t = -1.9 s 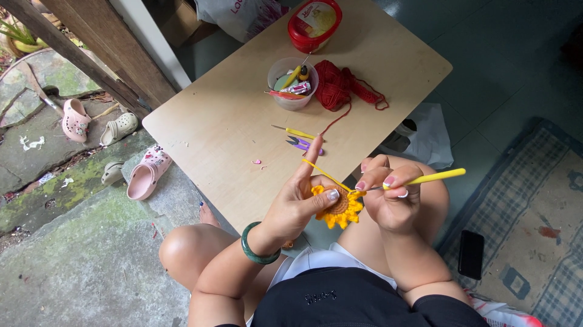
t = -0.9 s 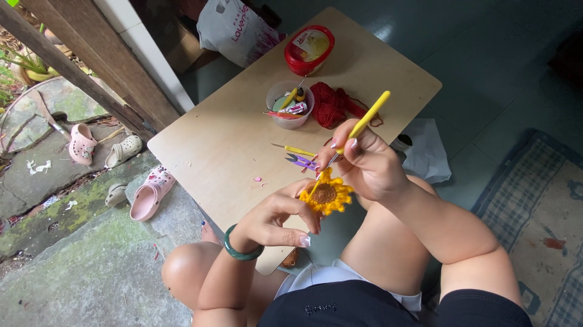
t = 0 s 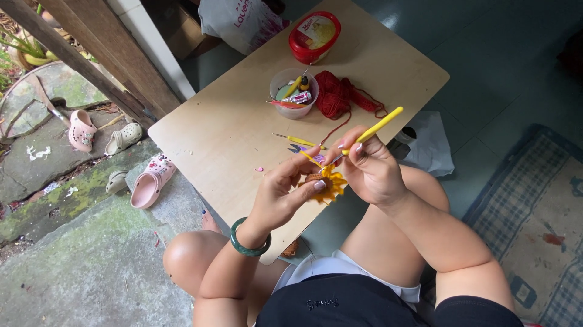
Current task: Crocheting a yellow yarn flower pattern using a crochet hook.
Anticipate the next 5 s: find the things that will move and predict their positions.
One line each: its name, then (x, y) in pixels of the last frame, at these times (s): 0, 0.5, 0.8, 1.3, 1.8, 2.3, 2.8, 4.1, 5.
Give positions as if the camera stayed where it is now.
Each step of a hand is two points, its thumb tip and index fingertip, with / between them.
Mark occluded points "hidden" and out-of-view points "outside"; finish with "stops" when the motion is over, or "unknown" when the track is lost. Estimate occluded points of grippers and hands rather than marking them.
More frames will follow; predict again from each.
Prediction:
yellow crochet hook: (367, 134) (379, 153) (380, 162) (385, 165) (382, 144) (373, 135) (375, 133) (377, 213) (393, 196)
yellow crocheted flower with brown center: (322, 184) (313, 195) (312, 195) (313, 191) (321, 192) (330, 191) (321, 192) (318, 195) (328, 179)
left hand: (326, 188)/(320, 149) (312, 187)/(317, 161) (314, 187)/(316, 161) (313, 186)/(315, 158) (317, 185)/(313, 155) (325, 187)/(319, 144) (314, 183)/(317, 153) (308, 187)/(311, 176) (322, 191)/(317, 178)
right hand: (356, 147)/(347, 149) (355, 169)/(346, 174) (354, 178)/(346, 180) (357, 179)/(348, 181) (365, 160)/(354, 163) (359, 146)/(351, 151) (364, 151)/(352, 155) (344, 209)/(340, 206) (375, 196)/(366, 195)

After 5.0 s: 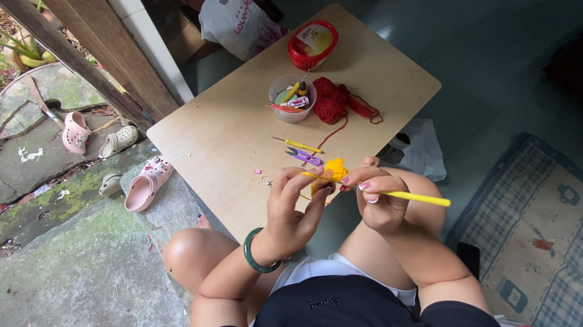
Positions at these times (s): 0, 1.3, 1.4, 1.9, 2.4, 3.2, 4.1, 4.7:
yellow crochet hook: (392, 193) (378, 167) (378, 168) (396, 202) (386, 229) (374, 253) (373, 252) (377, 239)
yellow crocheted flower with brown center: (330, 176) (336, 201) (336, 200) (335, 196) (335, 194) (334, 199) (342, 209) (329, 197)
left hand: (324, 188)/(319, 175) (329, 195)/(323, 167) (328, 195)/(321, 166) (326, 197)/(320, 178) (322, 197)/(323, 191) (332, 208)/(321, 188) (339, 217)/(328, 169) (322, 203)/(306, 161)
right hand: (374, 193)/(366, 193) (378, 175)/(369, 178) (379, 176)/(369, 179) (377, 210)/(368, 203) (358, 226)/(355, 221) (352, 225)/(353, 231) (351, 230)/(351, 232) (352, 228)/(352, 222)

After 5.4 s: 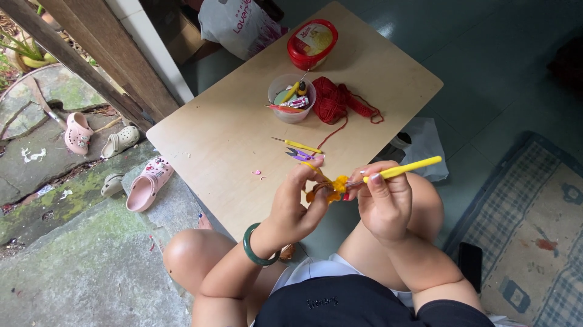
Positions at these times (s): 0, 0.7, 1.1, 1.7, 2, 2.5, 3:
yellow crochet hook: (389, 173) (387, 225) (400, 225) (386, 215) (383, 219) (371, 231) (377, 229)
yellow crocheted flower with brown center: (328, 190) (321, 204) (325, 202) (326, 198) (326, 202) (328, 202) (336, 207)
left hand: (322, 189)/(320, 165) (334, 205)/(322, 152) (336, 205)/(324, 156) (342, 201)/(321, 151) (345, 209)/(326, 153) (339, 206)/(317, 150) (344, 212)/(327, 165)
right hand: (379, 176)/(366, 175) (357, 222)/(352, 216) (368, 226)/(365, 214) (359, 211)/(357, 205) (355, 210)/(354, 205) (349, 215)/(347, 219) (358, 210)/(358, 214)

